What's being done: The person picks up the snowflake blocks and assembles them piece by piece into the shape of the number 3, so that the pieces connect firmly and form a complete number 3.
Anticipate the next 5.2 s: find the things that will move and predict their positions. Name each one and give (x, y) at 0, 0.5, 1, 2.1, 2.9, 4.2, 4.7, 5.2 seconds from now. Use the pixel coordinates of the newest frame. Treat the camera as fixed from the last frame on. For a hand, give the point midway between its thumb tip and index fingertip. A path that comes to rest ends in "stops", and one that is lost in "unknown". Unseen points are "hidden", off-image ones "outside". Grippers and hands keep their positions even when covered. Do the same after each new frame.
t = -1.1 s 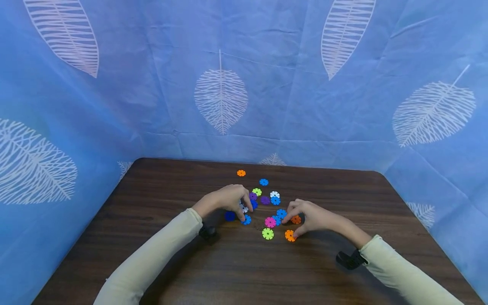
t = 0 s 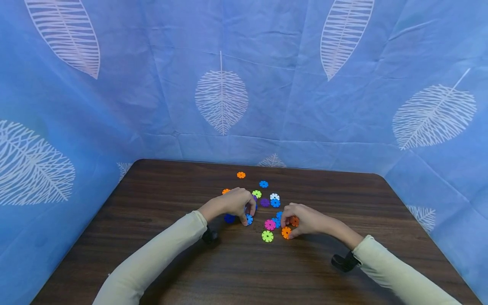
light blue snowflake block: (249, 220) (249, 214) (251, 189) (256, 175) (257, 176) (253, 174) (248, 170) (248, 170)
orange snowflake block: (287, 232) (282, 220) (276, 194) (268, 173) (264, 176) (261, 175) (256, 171) (256, 170)
left hand: (256, 221) (257, 211) (255, 187) (259, 173) (260, 174) (257, 172) (252, 169) (252, 169)
right hand: (291, 234) (287, 219) (281, 192) (275, 174) (271, 176) (267, 178) (271, 209) (273, 222)

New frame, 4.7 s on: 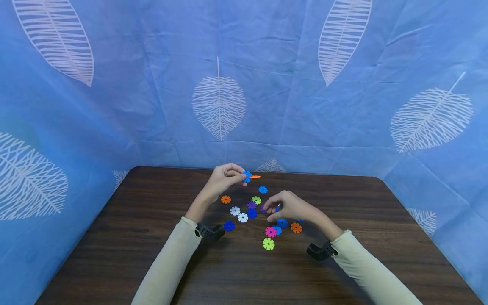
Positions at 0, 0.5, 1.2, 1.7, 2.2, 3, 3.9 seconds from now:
pink snowflake block: (271, 231) (270, 232) (269, 229) (268, 198) (266, 177) stops
right hand: (271, 215) (273, 229) (275, 228) (273, 197) (273, 177) (272, 175) (269, 174)

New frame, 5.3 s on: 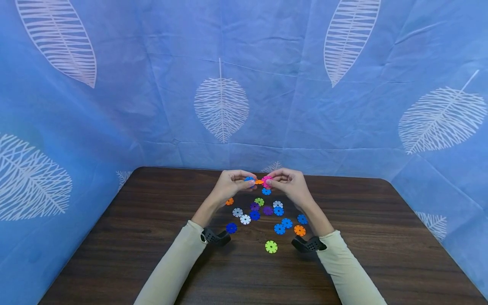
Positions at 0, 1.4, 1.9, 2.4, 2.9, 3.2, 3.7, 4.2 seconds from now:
lime green snowflake block: (271, 247) (271, 247) (271, 247) (271, 247) (268, 241) (266, 234) (265, 230) (264, 228)
right hand: (273, 179) (270, 189) (271, 225) (275, 246) (271, 243) (271, 235) (272, 231) (271, 228)

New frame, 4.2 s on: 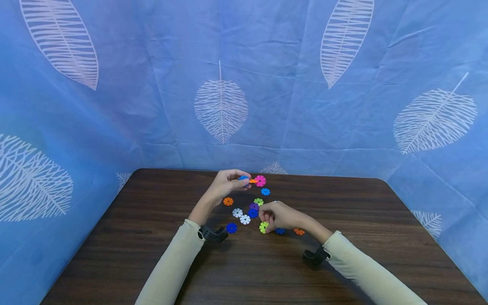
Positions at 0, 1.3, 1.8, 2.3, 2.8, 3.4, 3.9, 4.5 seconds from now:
light blue snowflake block: (244, 179) (244, 179) (246, 183) (247, 190) (245, 198) stops
orange snowflake block: (253, 181) (252, 178) (253, 180) (253, 182) (250, 191) stops
lime green snowflake block: (264, 227) (269, 181) (269, 179) (267, 179) (264, 183) stops
right hand: (270, 227) (276, 181) (276, 180) (275, 180) (271, 184) stops

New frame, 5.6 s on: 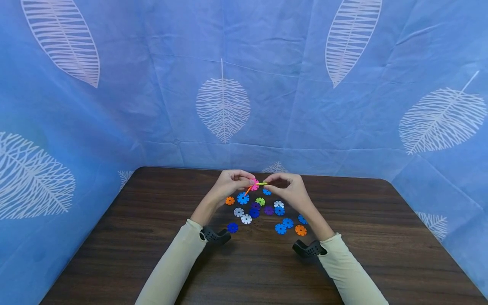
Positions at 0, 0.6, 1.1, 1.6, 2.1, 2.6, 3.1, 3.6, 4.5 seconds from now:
light blue snowflake block: (281, 229) (281, 229) (281, 229) (280, 228) (278, 227) (272, 217) (268, 191) (267, 181) (266, 181)
right hand: (270, 184) (273, 203) (284, 225) (284, 228) (283, 228) (275, 216) (273, 188) (274, 179) (273, 178)

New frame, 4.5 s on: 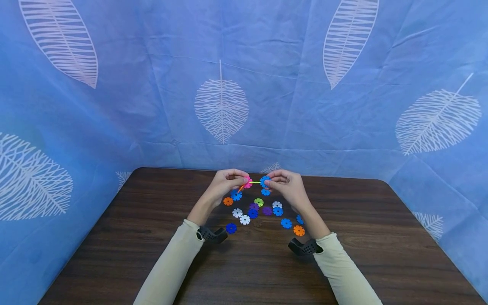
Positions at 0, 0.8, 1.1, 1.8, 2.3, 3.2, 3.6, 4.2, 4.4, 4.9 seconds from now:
pink snowflake block: (247, 183) (249, 184) (248, 185) (249, 185) (250, 184) (246, 181) (244, 188) (238, 184) stops
lime green snowflake block: (255, 182) (257, 183) (256, 184) (257, 185) (258, 182) hidden hidden (244, 184) stops
light blue snowflake block: (265, 181) (264, 182) (263, 183) (263, 183) (264, 181) (262, 181) (258, 179) (252, 173) stops
left hand: (254, 177) (255, 179) (256, 182) (258, 182) (259, 182) (265, 180) (261, 178) (254, 173) stops
right hand: (271, 179) (271, 180) (270, 181) (270, 182) (271, 180) (270, 179) (269, 180) (289, 213) (298, 222) (304, 230)

